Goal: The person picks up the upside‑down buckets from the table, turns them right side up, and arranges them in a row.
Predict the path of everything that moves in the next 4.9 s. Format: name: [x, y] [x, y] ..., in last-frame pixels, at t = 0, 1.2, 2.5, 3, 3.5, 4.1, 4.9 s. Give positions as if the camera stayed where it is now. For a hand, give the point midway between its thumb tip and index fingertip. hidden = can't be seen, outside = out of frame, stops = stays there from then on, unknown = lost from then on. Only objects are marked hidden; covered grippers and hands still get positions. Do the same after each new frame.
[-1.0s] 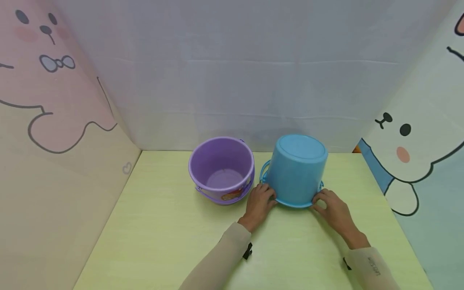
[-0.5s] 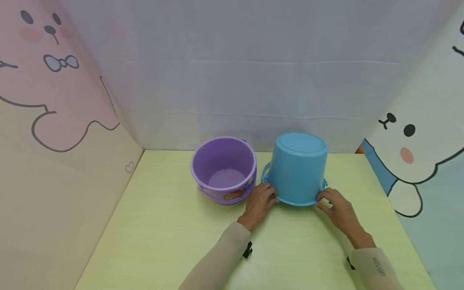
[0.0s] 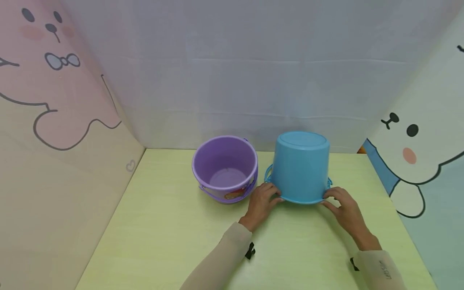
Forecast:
left hand: [280, 199] [281, 199] [280, 191] stops
right hand: [321, 200] [326, 200] [331, 188] [332, 186] [334, 184] [335, 181] [339, 186]

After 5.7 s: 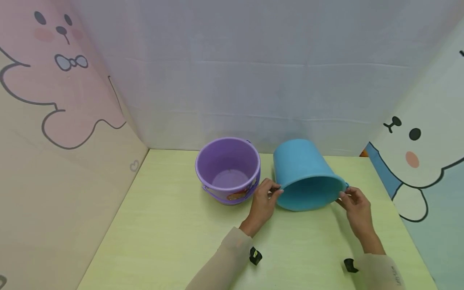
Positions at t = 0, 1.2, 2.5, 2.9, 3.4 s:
blue plastic bucket: [307, 176] [309, 181] [312, 184] stops
right hand: [339, 192] [344, 189] [347, 184] stops

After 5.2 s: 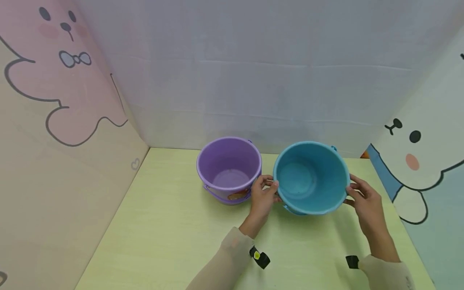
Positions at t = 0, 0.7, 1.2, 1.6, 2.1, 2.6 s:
left hand: [276, 181] [277, 179] [278, 175] [278, 174] [279, 170] [279, 168]
right hand: [346, 179] [345, 177] [344, 173] [343, 169] [342, 166] [341, 163]

